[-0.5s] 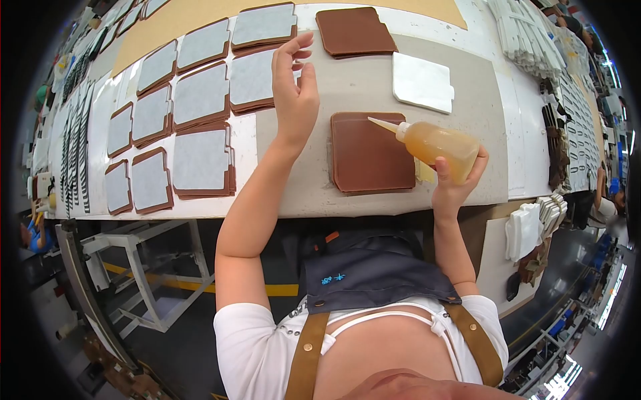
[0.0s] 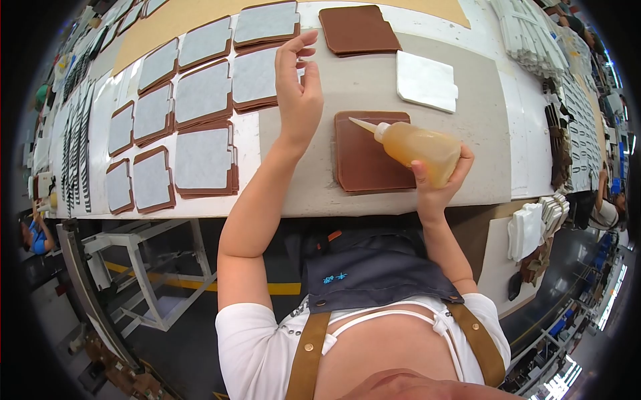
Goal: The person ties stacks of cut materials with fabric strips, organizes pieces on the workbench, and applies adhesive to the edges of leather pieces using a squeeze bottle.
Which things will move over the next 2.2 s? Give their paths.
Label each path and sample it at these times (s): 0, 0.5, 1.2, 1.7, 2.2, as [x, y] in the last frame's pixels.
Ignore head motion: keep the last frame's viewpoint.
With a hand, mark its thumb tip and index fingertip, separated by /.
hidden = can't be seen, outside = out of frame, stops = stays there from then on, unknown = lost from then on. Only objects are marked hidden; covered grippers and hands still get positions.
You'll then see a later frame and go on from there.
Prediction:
squeeze bottle of amber glue: [420, 149] [481, 115] [478, 113] [482, 129] [487, 143]
right hand: [412, 162]/[450, 140] [506, 131]/[492, 103] [492, 119]/[498, 97] [494, 137]/[500, 106] [500, 153]/[505, 119]

